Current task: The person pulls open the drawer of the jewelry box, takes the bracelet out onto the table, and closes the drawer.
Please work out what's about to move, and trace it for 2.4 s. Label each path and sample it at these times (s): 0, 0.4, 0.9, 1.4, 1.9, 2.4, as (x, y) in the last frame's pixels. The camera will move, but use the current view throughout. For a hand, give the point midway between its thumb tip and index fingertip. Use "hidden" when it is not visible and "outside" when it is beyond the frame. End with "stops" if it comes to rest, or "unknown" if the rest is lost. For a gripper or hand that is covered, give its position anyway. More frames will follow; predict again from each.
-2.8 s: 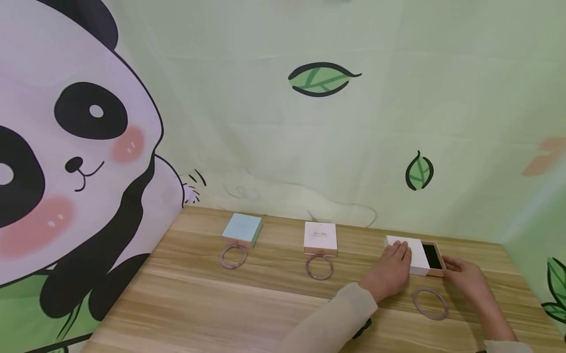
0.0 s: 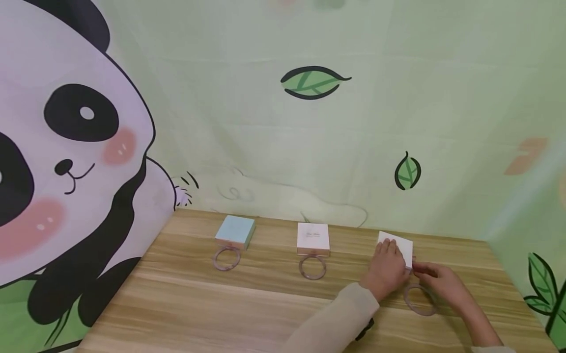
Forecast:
left hand: (390, 252) (393, 251) (391, 255) (387, 252) (398, 264) unknown
right hand: (400, 261) (408, 263) (417, 266) (423, 270) (430, 274) unknown

